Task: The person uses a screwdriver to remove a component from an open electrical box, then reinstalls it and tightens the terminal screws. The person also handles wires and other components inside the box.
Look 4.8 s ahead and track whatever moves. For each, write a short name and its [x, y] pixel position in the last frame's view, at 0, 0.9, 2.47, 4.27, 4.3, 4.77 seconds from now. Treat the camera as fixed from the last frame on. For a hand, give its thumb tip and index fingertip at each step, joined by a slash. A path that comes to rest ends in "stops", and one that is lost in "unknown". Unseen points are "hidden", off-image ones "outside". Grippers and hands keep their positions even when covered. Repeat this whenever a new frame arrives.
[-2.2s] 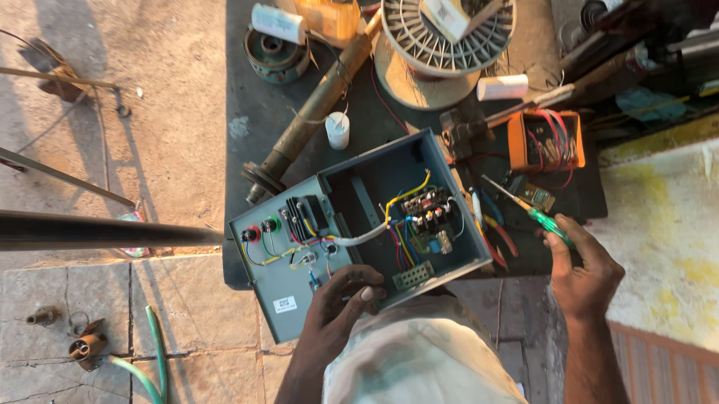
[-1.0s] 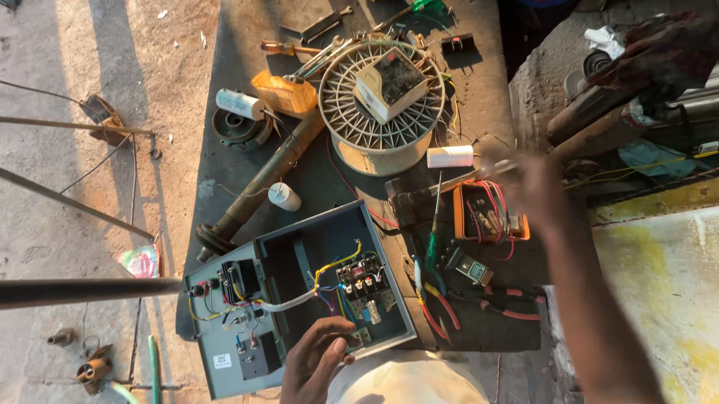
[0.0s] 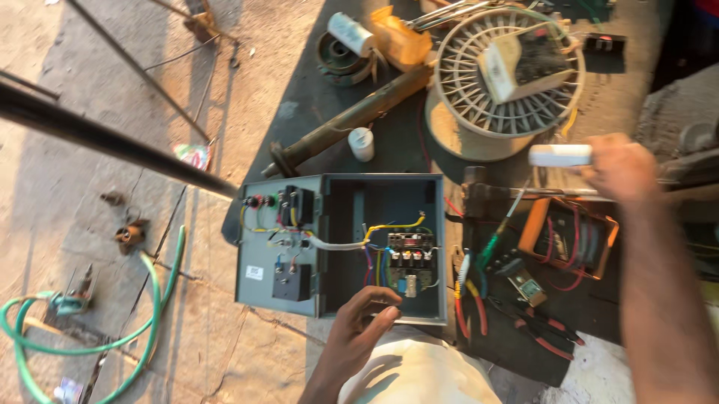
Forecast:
white cylindrical capacitor with grey lead: [559, 156] [395, 156] [387, 160] stops
green screwdriver with yellow-sleeved shaft: outside outside outside outside outside [637, 161]
left hand: [394, 313]/[398, 303] [301, 304]/[310, 297] [312, 321]/[320, 315] outside outside outside/[232, 384]
right hand: [565, 164]/[583, 143] [373, 158]/[368, 142] outside/[641, 77] [675, 98]/[601, 97] [675, 99]/[604, 97] [687, 118]/[628, 112]

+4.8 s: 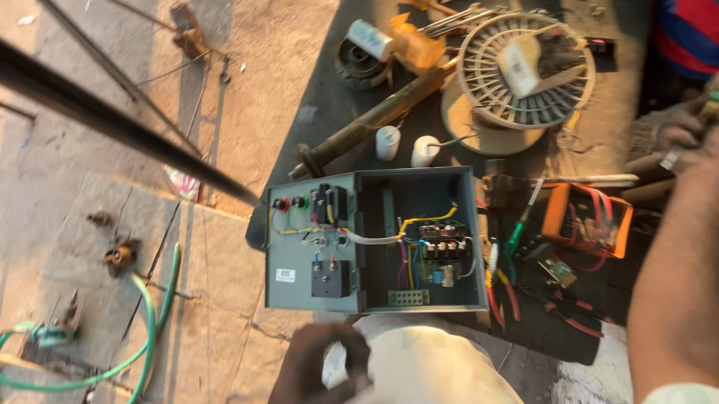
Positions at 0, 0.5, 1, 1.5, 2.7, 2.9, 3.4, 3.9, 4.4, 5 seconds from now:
green screwdriver with yellow-sleeved shaft: [699, 121] [637, 232] [551, 272] [485, 288] [478, 279] [488, 266] [512, 263] [510, 250] [502, 237] [498, 234]
left hand: [361, 367]/[358, 347] [342, 275]/[339, 274] [331, 272]/[329, 273] [261, 275]/[261, 272] [271, 260]/[271, 258] [297, 264]/[297, 261] [401, 252]/[393, 221] [421, 251]/[404, 221] [417, 245]/[404, 219] [414, 246]/[401, 220]
right hand: outside/[688, 79] [660, 198]/[646, 217] [603, 295]/[554, 289] [493, 289]/[456, 301] [475, 266]/[454, 276] [489, 247]/[470, 256] [528, 233]/[513, 246] [519, 218]/[506, 236] [498, 201]/[487, 219] [483, 198]/[473, 218]

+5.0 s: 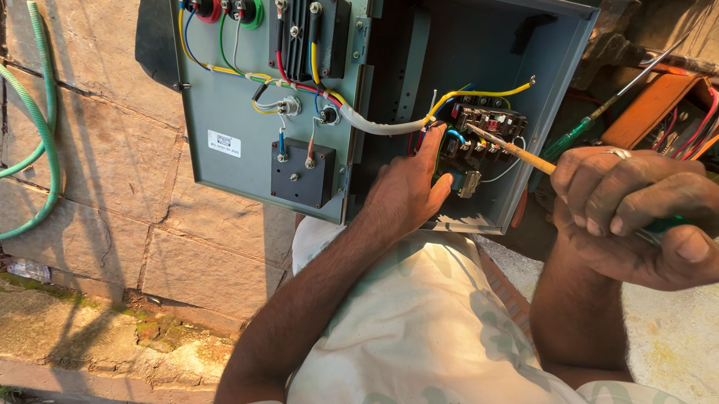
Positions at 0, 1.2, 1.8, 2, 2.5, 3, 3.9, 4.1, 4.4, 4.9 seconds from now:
green screwdriver with yellow-sleeved shaft: [559, 172] [540, 155] [547, 160] [539, 163] [564, 176] [571, 182] [555, 186] [556, 184] [561, 184] [544, 202]
left hand: [448, 181]/[436, 125] [446, 174]/[442, 120] [443, 171]/[449, 123] [443, 173]/[448, 123] [442, 179]/[452, 129] [439, 181]/[447, 127] stops
right hand: [691, 239]/[618, 235] [604, 223]/[606, 185] [595, 216]/[624, 184] [588, 216]/[617, 190] [591, 196]/[693, 194] [596, 197]/[697, 202] [665, 231]/[609, 238] [668, 227]/[616, 239] [664, 236]/[629, 244] [622, 268]/[604, 253]

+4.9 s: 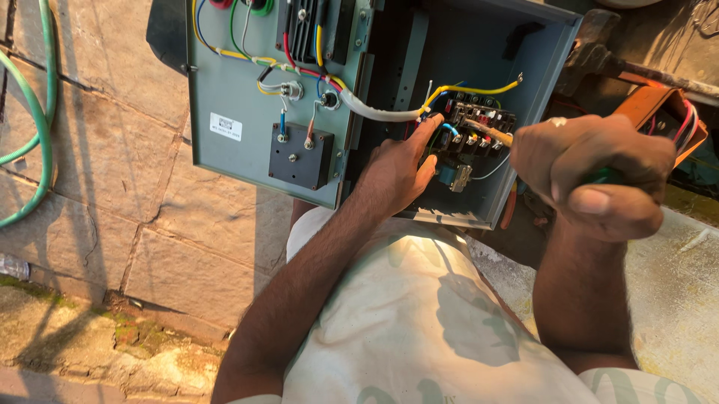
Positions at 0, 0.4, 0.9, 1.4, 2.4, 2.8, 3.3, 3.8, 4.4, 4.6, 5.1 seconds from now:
green screwdriver with yellow-sleeved shaft: [518, 143] [517, 140] [535, 157] [548, 153] [550, 162] [544, 184] [497, 187] [502, 178] [554, 136] [629, 140] [651, 230]
left hand: [432, 164]/[436, 114] [432, 164]/[436, 115] [441, 165]/[438, 119] [440, 162]/[441, 122] [438, 163]/[440, 125] [435, 165]/[438, 126] [435, 167]/[438, 128] [438, 166]/[440, 129] [437, 169]/[440, 129] [439, 171]/[442, 129] [438, 180]/[440, 132]
right hand: [587, 194]/[573, 193] [563, 199]/[553, 148] [561, 206]/[584, 171] [580, 195]/[603, 165] [577, 186]/[639, 161] [552, 189]/[621, 189] [504, 240]/[513, 249] [502, 212]/[505, 214] [583, 130]/[616, 84] [667, 140]/[693, 114] [676, 242]/[695, 236]

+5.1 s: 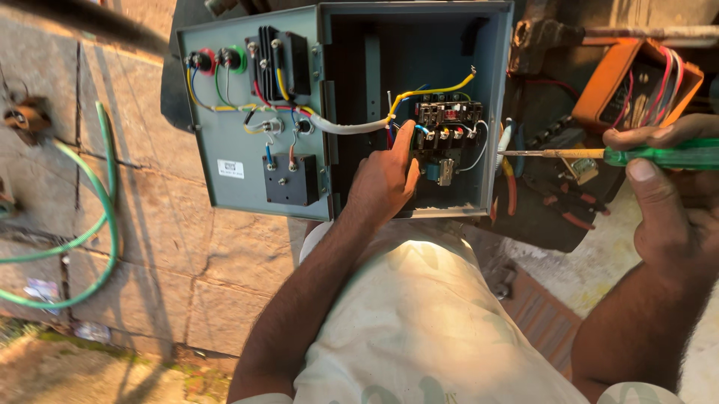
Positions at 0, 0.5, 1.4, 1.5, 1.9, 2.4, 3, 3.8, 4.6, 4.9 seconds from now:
green screwdriver with yellow-sleeved shaft: [611, 155] [537, 226] [599, 204] [620, 198] [673, 180] [621, 175] [526, 104] [578, 130] [525, 67] [515, 72]
left hand: [416, 163]/[407, 119] [382, 197]/[379, 155] [420, 180]/[412, 156] [430, 173]/[420, 150] [459, 172]/[447, 152] [452, 180]/[447, 171] [435, 152]/[419, 158] [433, 151]/[428, 151] [430, 125]/[426, 117] [428, 128]/[422, 116]
right hand: [638, 160]/[655, 150] [556, 239]/[577, 231] [620, 214]/[619, 211] [638, 207]/[646, 206] [694, 184]/outside outside/[690, 213] [617, 80]/[565, 101] [695, 165]/[638, 185] [605, 74]/[569, 103] [593, 76]/[559, 102]

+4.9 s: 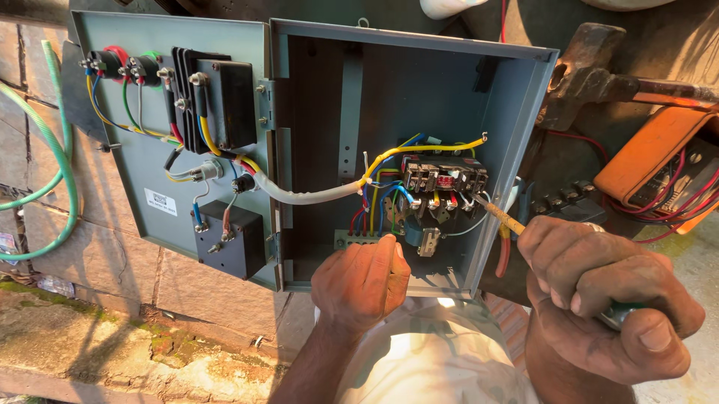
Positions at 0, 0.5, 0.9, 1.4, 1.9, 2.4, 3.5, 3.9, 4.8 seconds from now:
green screwdriver with yellow-sleeved shaft: [528, 233] [522, 238] [511, 235] [514, 257] [521, 266] [524, 249] [486, 259] [465, 259] [449, 258]
left hand: [397, 246]/[390, 235] [399, 248]/[392, 237] [401, 248]/[396, 237] [397, 254]/[390, 245] [398, 260]/[392, 253] [396, 253]/[390, 246] [393, 253]/[387, 245] [390, 254]/[383, 242] [389, 262]/[382, 250]
right hand: [651, 322]/[583, 305] [651, 343]/[572, 313] [593, 352]/[551, 324] [566, 326]/[569, 312] [563, 332]/[591, 328] [580, 320]/[614, 320] [484, 294]/[568, 329] [465, 288]/[512, 322] [533, 384]/[488, 331]

